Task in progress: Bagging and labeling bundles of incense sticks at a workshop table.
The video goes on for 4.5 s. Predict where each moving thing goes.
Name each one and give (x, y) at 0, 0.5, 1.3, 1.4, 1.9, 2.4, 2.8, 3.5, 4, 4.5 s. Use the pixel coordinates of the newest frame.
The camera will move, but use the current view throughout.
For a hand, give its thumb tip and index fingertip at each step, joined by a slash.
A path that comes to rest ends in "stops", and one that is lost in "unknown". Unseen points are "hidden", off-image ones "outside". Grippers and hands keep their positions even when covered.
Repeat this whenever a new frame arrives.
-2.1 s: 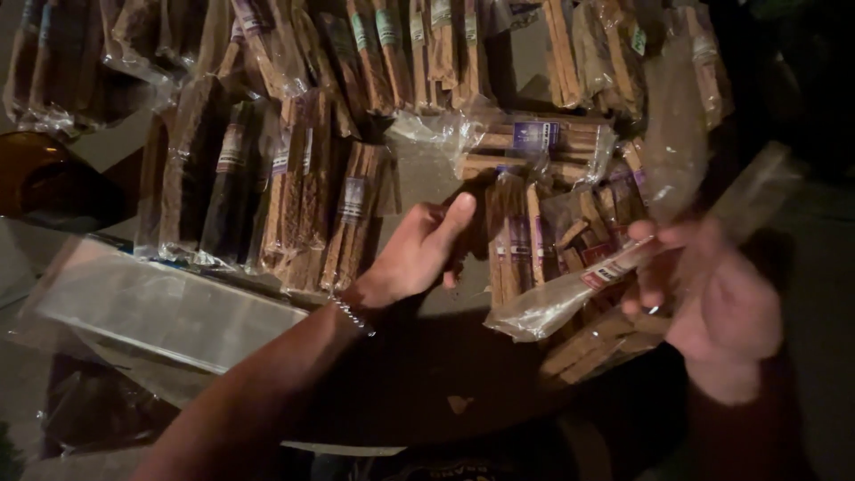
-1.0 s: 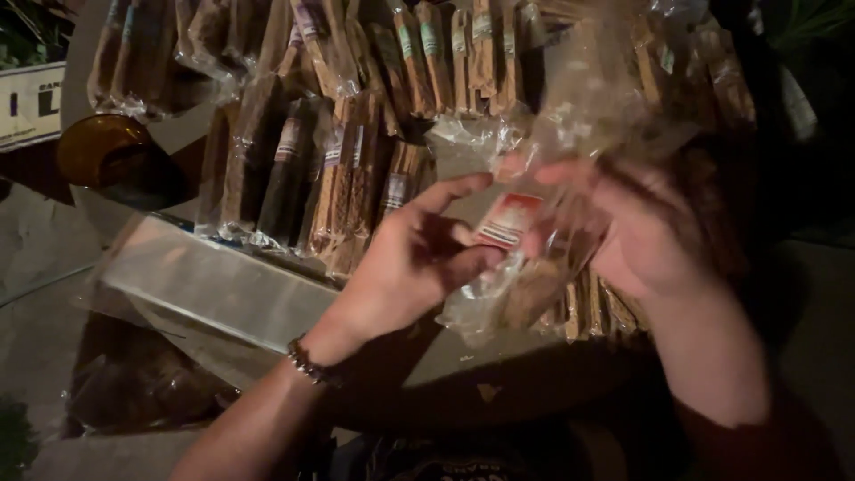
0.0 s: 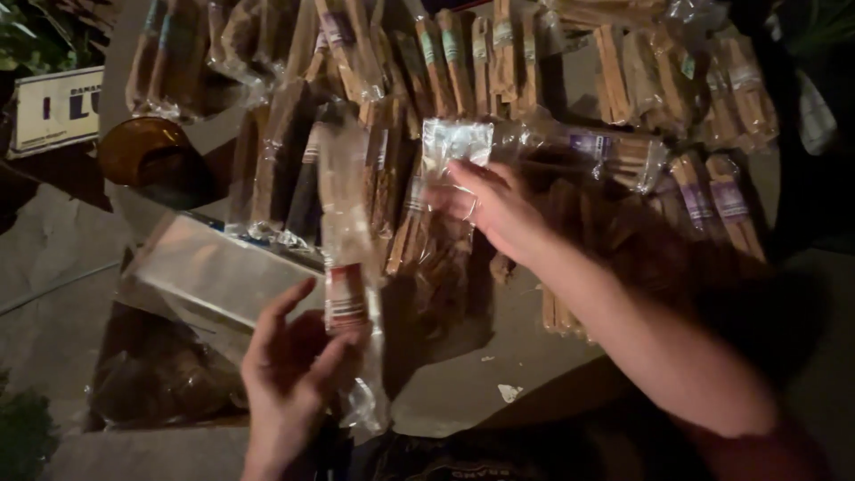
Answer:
empty clear plastic bag: (349, 274) (436, 283) (486, 263) (487, 265) (514, 266) (517, 263) (500, 261) (580, 15) outside outside
red and white sticker label: (346, 297) (424, 304) hidden hidden hidden hidden hidden hidden outside outside
clear bag of broken incense pieces: (445, 267) (450, 258) (462, 236) stops
left hand: (353, 344)/(315, 281) (423, 347)/(386, 254) (470, 341)/(456, 305) (458, 347)/(445, 301) (455, 315)/(455, 320) (474, 323)/(469, 301) (453, 321)/(467, 315) (564, 33)/(559, 60) outside outside
right hand: (448, 165)/(444, 165) (435, 307)/(425, 287) (477, 314)/(463, 302) (473, 317)/(457, 307) (475, 319)/(469, 322) (480, 324)/(474, 314) (479, 318)/(471, 309) (575, 33)/(566, 59) outside outside

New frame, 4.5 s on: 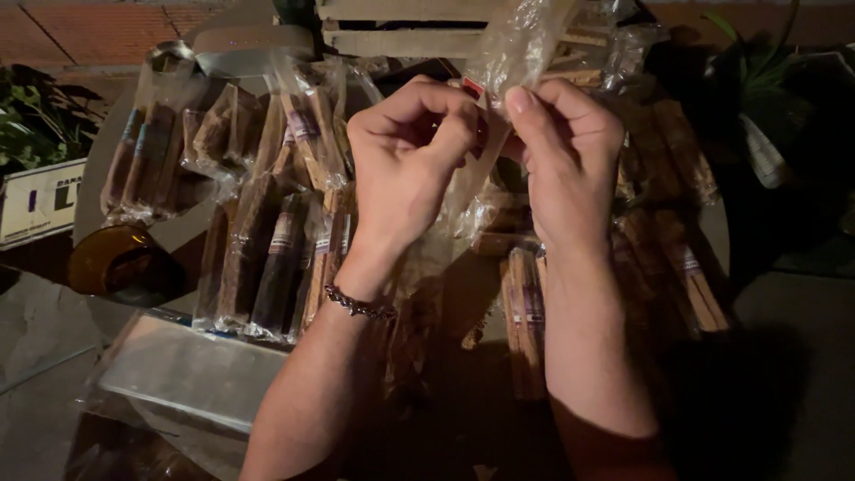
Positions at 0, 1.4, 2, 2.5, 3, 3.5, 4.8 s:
empty clear plastic bag: (500, 87) (586, 66) (575, 64) (570, 62) (573, 67) (575, 66) (574, 73)
red and white sticker label: (474, 91) (497, 96) (500, 89) (503, 90) (508, 104) (509, 109) (498, 95)
left hand: (470, 111)/(480, 121) (509, 122)/(495, 132) (501, 116)/(500, 127) (502, 118)/(496, 128) (503, 116)/(499, 129) (501, 116)/(500, 129) (475, 109)/(485, 115)
right hand: (511, 94)/(501, 108) (530, 85)/(476, 90) (553, 73)/(496, 69) (557, 74)/(499, 63) (565, 73)/(512, 60) (573, 71)/(518, 57) (578, 73)/(533, 44)

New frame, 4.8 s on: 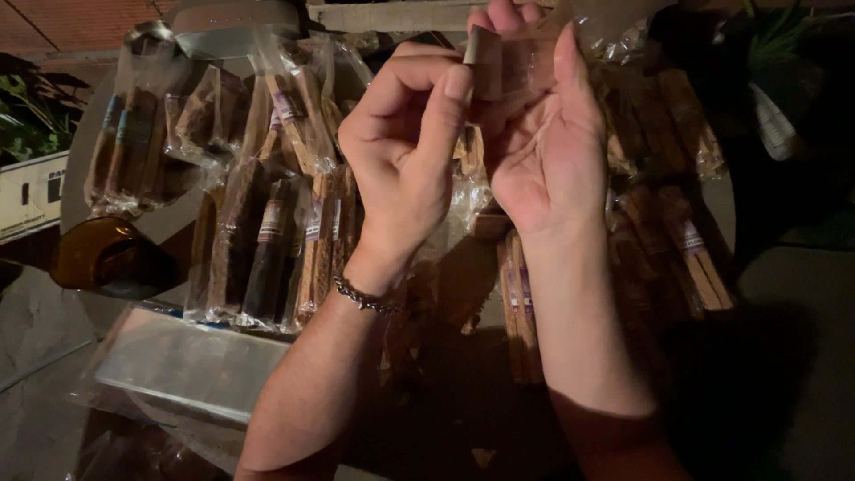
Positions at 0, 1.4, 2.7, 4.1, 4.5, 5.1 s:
empty clear plastic bag: (568, 37) (575, 50) (428, 176) hidden hidden hidden
red and white sticker label: (484, 64) (485, 59) hidden (529, 226) (463, 300) hidden
left hand: (456, 80)/(468, 87) (439, 74)/(452, 87) (496, 149)/(551, 74) (526, 245)/(512, 258) (453, 302)/(461, 303) (404, 329)/(407, 344)
right hand: (572, 37)/(523, 7) (631, 35)/(591, 4) (278, 289)/(310, 232) (541, 238)/(540, 242) (469, 300)/(454, 277) (456, 386)/(453, 350)

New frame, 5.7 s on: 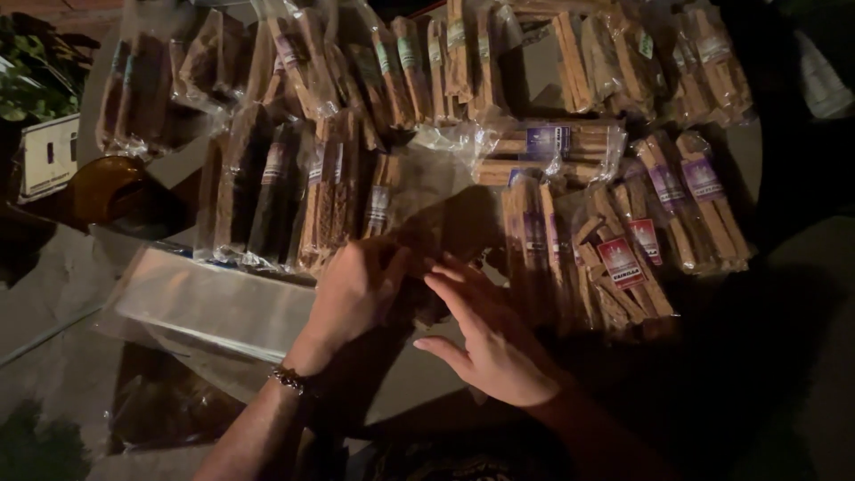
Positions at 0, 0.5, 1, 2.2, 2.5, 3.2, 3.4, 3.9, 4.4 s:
red and white sticker label: hidden (380, 232) (299, 205) (420, 172) (455, 163) (350, 36) (307, 5) (203, 21) hidden
clear bag of broken incense pieces: (422, 240) (422, 240) (424, 250) (453, 171) (453, 184) (444, 193) (434, 193) (429, 191) (435, 214)
left hand: (405, 253)/(415, 253) (355, 237)/(368, 235) (349, 260)/(309, 218) outside (436, 170)/(452, 172) (426, 115)/(374, 57) (392, 76)/(325, 23) (318, 89)/(224, 38) (359, 72)/outside
right hand: (418, 342)/(425, 274) (479, 272)/(474, 252) (418, 197)/(422, 169) (432, 171)/(434, 132) (469, 130)/(402, 138) (428, 175)/(405, 164) (439, 200)/(437, 175) (501, 206)/(499, 205) (483, 224)/(456, 189)

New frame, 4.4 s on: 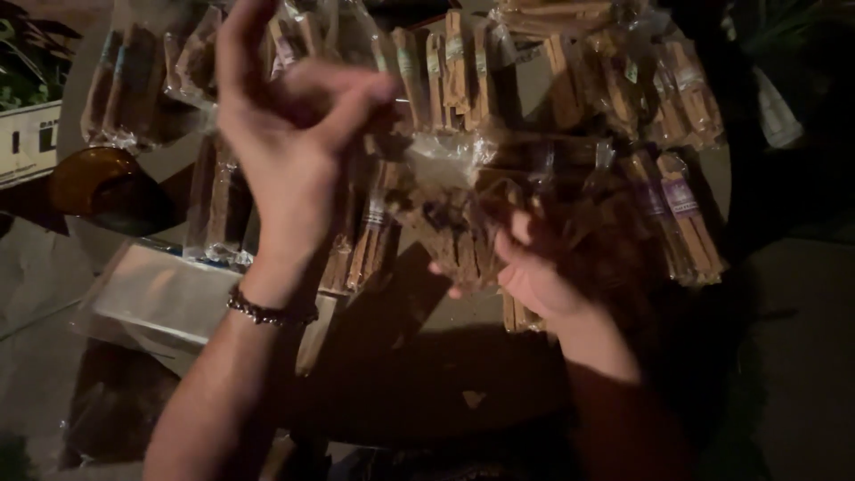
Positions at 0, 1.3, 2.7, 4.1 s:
clear bag of broken incense pieces: (448, 220) (465, 216) (463, 206) (466, 202)
left hand: (384, 80)/outside (533, 82)/(513, 59) (461, 220)/(453, 245) (468, 229)/(429, 247)
right hand: (490, 232)/(462, 198) (479, 181)/(452, 176) (480, 146)/(425, 145) (486, 132)/(440, 125)

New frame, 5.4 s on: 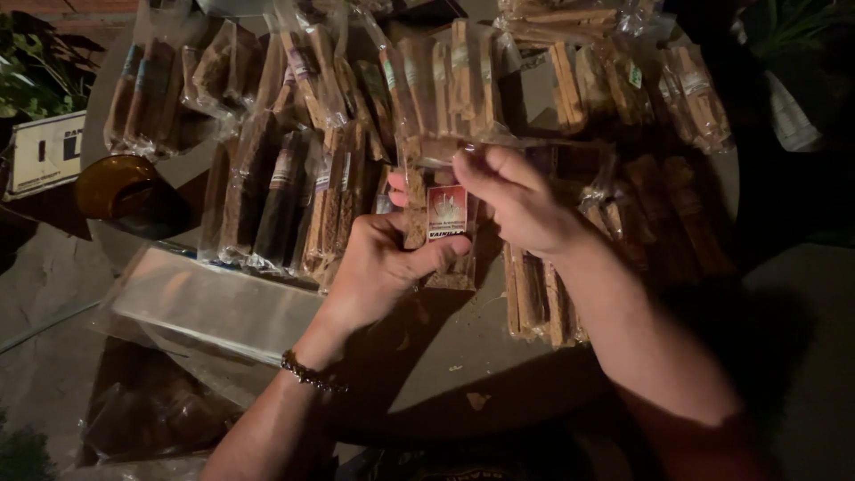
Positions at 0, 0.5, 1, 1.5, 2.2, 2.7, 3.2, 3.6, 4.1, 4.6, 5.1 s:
red and white sticker label: (448, 216) (452, 219) (456, 218) (458, 223) (449, 219) (451, 203) (456, 124) (462, 137) (467, 148) (488, 189) (498, 192)
clear bag of broken incense pieces: (440, 207) (441, 203) (445, 204) (449, 208) (440, 205) (438, 192) (447, 124) (451, 133) (457, 145) (475, 178) (484, 184)
left hand: (466, 251)/(443, 264) (481, 247)/(461, 246) (479, 239)/(457, 252) (458, 247)/(464, 245) (462, 247)/(468, 213) (458, 232)/(464, 192) (468, 164)/(449, 171) (470, 129)/(462, 116) (479, 63)/(485, 59) (477, 81)/(491, 115) (504, 214)/(491, 211)
right hand: (434, 184)/(411, 180) (432, 204)/(409, 138) (435, 208)/(415, 136) (433, 217)/(425, 131) (442, 212)/(427, 122) (459, 164)/(454, 92) (441, 171)/(452, 132) (437, 182)/(446, 168) (448, 173)/(451, 165) (512, 108)/(493, 114) (549, 82)/(530, 72)

